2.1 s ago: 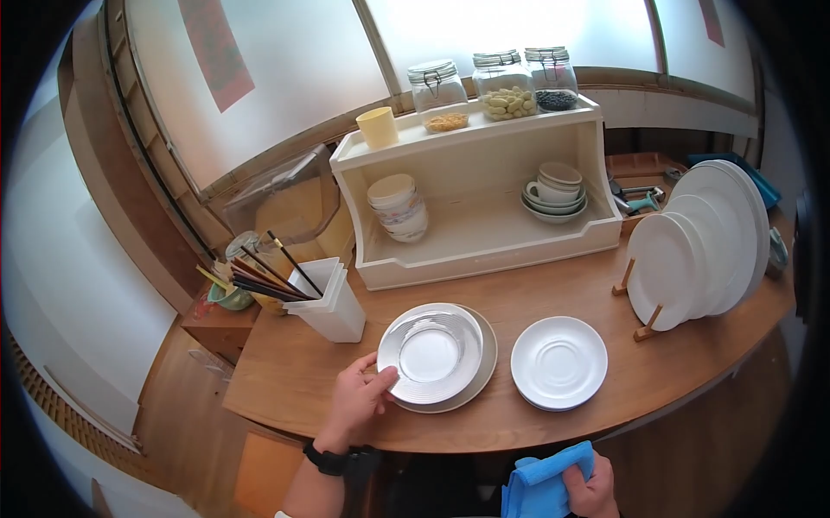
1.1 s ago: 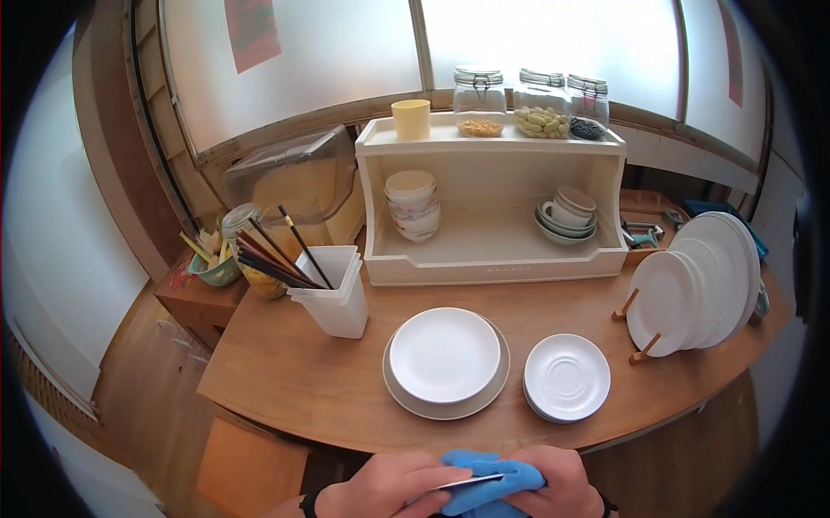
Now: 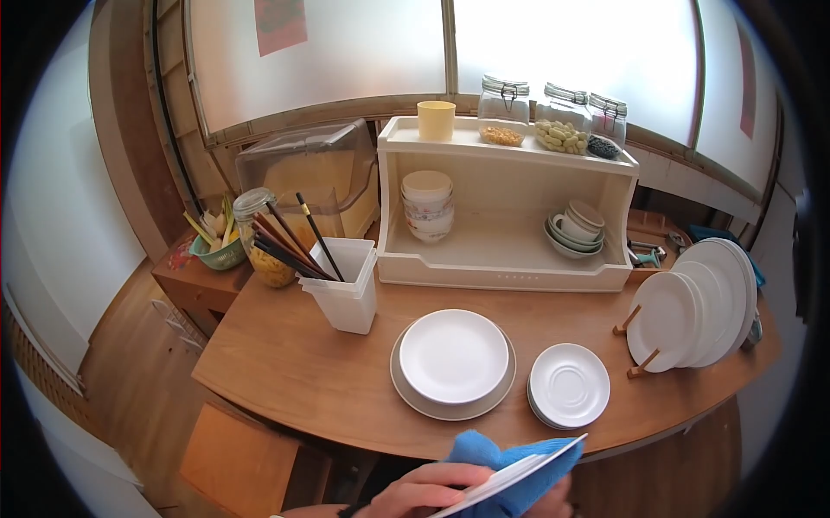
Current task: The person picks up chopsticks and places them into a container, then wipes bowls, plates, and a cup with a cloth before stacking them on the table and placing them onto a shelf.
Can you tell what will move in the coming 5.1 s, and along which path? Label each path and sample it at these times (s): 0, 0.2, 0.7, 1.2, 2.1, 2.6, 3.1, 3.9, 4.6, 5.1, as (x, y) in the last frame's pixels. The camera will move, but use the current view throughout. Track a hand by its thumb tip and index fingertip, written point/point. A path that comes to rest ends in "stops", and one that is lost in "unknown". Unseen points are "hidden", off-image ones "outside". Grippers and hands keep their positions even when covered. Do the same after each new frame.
silver-rimmed plate: (506, 482) (482, 502) (486, 494) (489, 497) (477, 443) (434, 419) (407, 427) (459, 440) (440, 470) (505, 460)
blue cloth: (512, 477) (518, 475) (516, 472) (525, 470) (477, 464) (524, 450) (432, 441) (425, 414) (486, 476) (575, 456)
left hand: (432, 515)/(453, 481) outside/(479, 495) (443, 506)/(482, 481) outside/(478, 481) (421, 473)/(440, 437) (377, 426)/(421, 409) (346, 454)/(393, 421) (364, 487)/(396, 433) (389, 489)/(439, 442) (444, 484)/(447, 476)
right hand: (520, 483)/(502, 456) (502, 510)/(511, 471) (523, 490)/(521, 462) (538, 506)/(530, 461) (470, 462)/(472, 437) (507, 465)/(527, 418) (423, 488)/(427, 448) (426, 471)/(434, 403) (467, 496)/(477, 447) (547, 475)/(573, 435)

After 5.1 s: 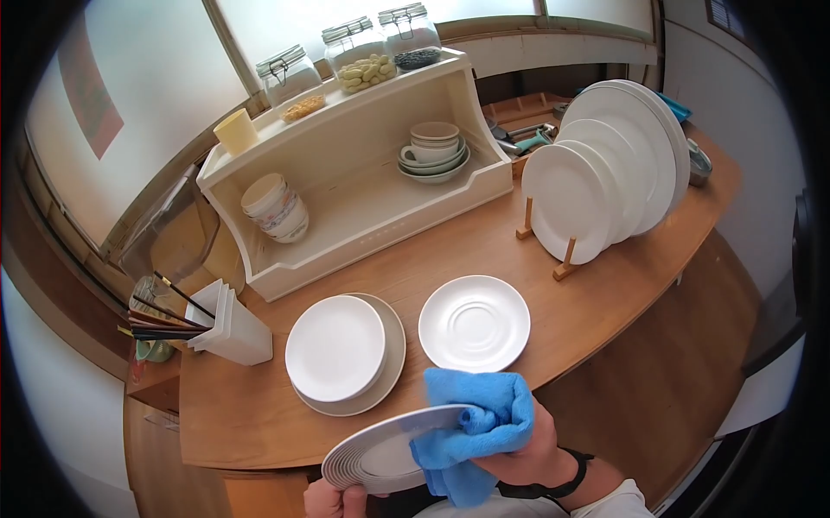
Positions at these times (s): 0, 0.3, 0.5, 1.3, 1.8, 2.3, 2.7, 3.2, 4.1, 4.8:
silver-rimmed plate: (399, 449) (391, 420) (418, 366) (464, 323) (469, 323) (471, 327) (477, 321) stops
flat white plate: (336, 347) (336, 347) (336, 347) (336, 347) (336, 347) (336, 347) (336, 347) (336, 347) (292, 361) (370, 480)
blue cloth: (475, 427) (468, 473) (477, 460) (518, 445) (514, 447) (509, 449) (501, 451) (468, 459) (423, 474) (399, 448)
left hand: (358, 485)/(368, 475) (364, 459)/(370, 440) (361, 409)/(389, 407) (427, 356)/(444, 361) (434, 353)/(447, 364) (446, 359)/(451, 384) (451, 384)/(451, 405) (292, 364)/(290, 359) (250, 369)/(256, 354) (304, 510)/(303, 482)
right hand: (448, 458)/(457, 406) (437, 485)/(435, 459) (459, 475)/(449, 461) (503, 467)/(507, 431) (501, 469)/(514, 418) (496, 470)/(509, 417) (489, 473)/(491, 438) (460, 479)/(455, 441) (419, 498)/(418, 445) (407, 477)/(385, 427)

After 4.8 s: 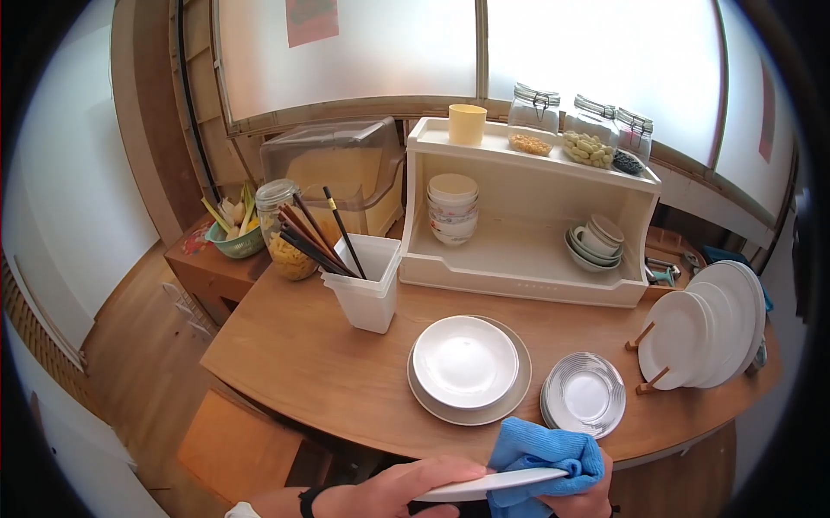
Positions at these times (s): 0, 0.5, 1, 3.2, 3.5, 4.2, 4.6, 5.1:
flat white plate: (490, 486) (497, 468) (488, 473) (459, 467) (483, 477) (475, 482) (472, 467) (460, 453)
blue cloth: (542, 464) (523, 455) (536, 449) (500, 465) (562, 444) (537, 456) (528, 450) (508, 466)
left hand: (452, 500)/(479, 473) (436, 490)/(454, 451) (428, 498)/(470, 454) (405, 508)/(446, 460) (409, 508)/(433, 468) (427, 503)/(461, 464) (409, 485)/(439, 445) (405, 473)/(432, 439)
right hand: (535, 489)/(538, 444) (518, 485)/(514, 445) (539, 471)/(524, 424) (494, 478)/(499, 444) (532, 482)/(535, 426) (513, 482)/(514, 453) (513, 479)/(520, 432) (499, 476)/(497, 443)

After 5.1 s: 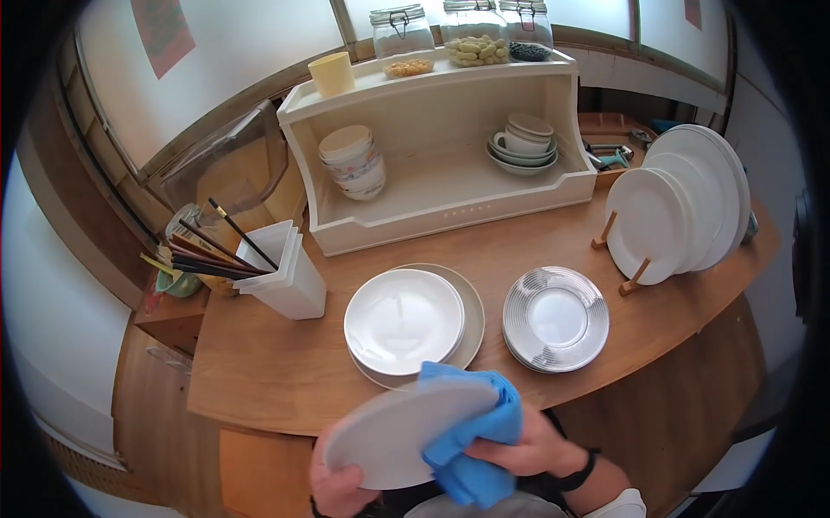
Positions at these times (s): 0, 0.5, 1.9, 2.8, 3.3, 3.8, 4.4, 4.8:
flat white plate: (409, 433) (417, 419) (563, 318) (551, 316) stops
glossy white plate: (402, 321) (402, 321) (402, 321) (402, 321) (403, 322) (358, 321) (468, 461) (467, 436)
blue cloth: (472, 434) (447, 466) (642, 390) (622, 350) (631, 353) (648, 353) (493, 435) (477, 425)
left hand: (353, 469)/(374, 425) (351, 461)/(372, 413) (530, 336)/(526, 330) (506, 378)/(489, 341) (353, 330)/(351, 325) (315, 341)/(321, 330) (399, 482)/(413, 456) (390, 502)/(380, 450)
right hand: (464, 448)/(451, 410) (442, 465)/(442, 426) (646, 399)/(645, 375) (647, 347)/(632, 333) (656, 351)/(637, 335) (663, 359)/(652, 335) (491, 478)/(486, 397) (488, 451)/(486, 399)

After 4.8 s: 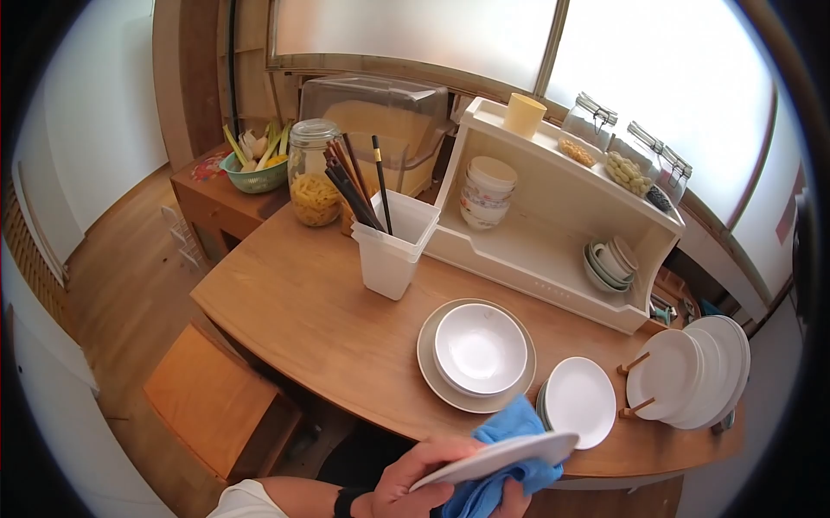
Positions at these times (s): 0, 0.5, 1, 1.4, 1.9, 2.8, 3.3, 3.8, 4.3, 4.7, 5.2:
glossy white plate: (495, 461) (501, 479) (515, 485) (487, 474) (477, 478) (489, 467) (482, 435) (457, 424) (459, 406) (424, 400) (415, 426)
blue cloth: (506, 456) (513, 453) (507, 438) (539, 439) (534, 437) (481, 440) (470, 457) (492, 462) (442, 439) (424, 430) (490, 401)
left hand: (450, 494)/(470, 444) (451, 494)/(472, 464) (461, 504)/(499, 468) (450, 489)/(492, 456) (446, 487)/(489, 445) (454, 498)/(474, 448) (441, 459)/(454, 414) (405, 411)/(441, 391) (407, 411)/(426, 377) (357, 421)/(401, 380) (361, 441)/(372, 393)
right hand: (510, 479)/(517, 439) (553, 475)/(517, 447) (487, 490)/(488, 460) (525, 473)/(509, 424) (546, 433)/(509, 405) (481, 484)/(492, 442) (486, 464)/(489, 432) (487, 457)/(507, 411) (443, 473)/(464, 433) (422, 470)/(438, 423) (473, 436)/(507, 379)

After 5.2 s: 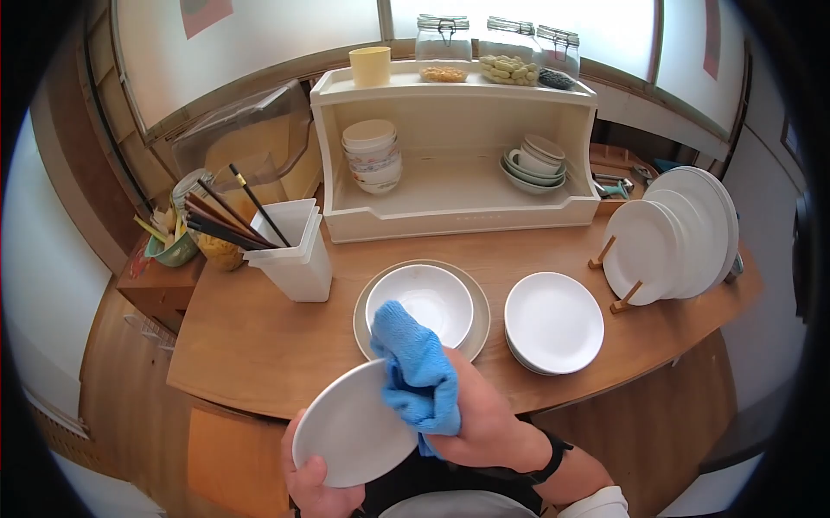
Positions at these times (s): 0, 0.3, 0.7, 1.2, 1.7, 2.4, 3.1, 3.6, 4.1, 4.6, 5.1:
glossy white plate: (357, 425) (368, 433) (407, 441) (382, 427) (382, 430) (482, 390) (566, 321) (567, 323) (559, 324) stops
blue cloth: (416, 374) (464, 393) (466, 402) (445, 419) (477, 405) (596, 391) (643, 395) (636, 396) (626, 399) (610, 406) (597, 421)
left hand: (312, 457)/(313, 406) (311, 469)/(331, 415) (367, 512)/(360, 438) (344, 475)/(360, 413) (303, 467)/(337, 410) (426, 421)/(424, 395) (550, 333)/(512, 300) (553, 336)/(522, 297) (536, 337)/(500, 303) (399, 306)/(382, 283) (385, 309)/(373, 304)
right hand: (421, 414)/(419, 347) (440, 440)/(441, 396) (444, 440)/(440, 397) (425, 437)/(429, 397) (433, 443)/(442, 404) (559, 441)/(571, 398) (633, 411)/(636, 391) (624, 413)/(628, 393) (614, 416)/(616, 397) (601, 423)/(600, 404) (586, 454)/(582, 425)

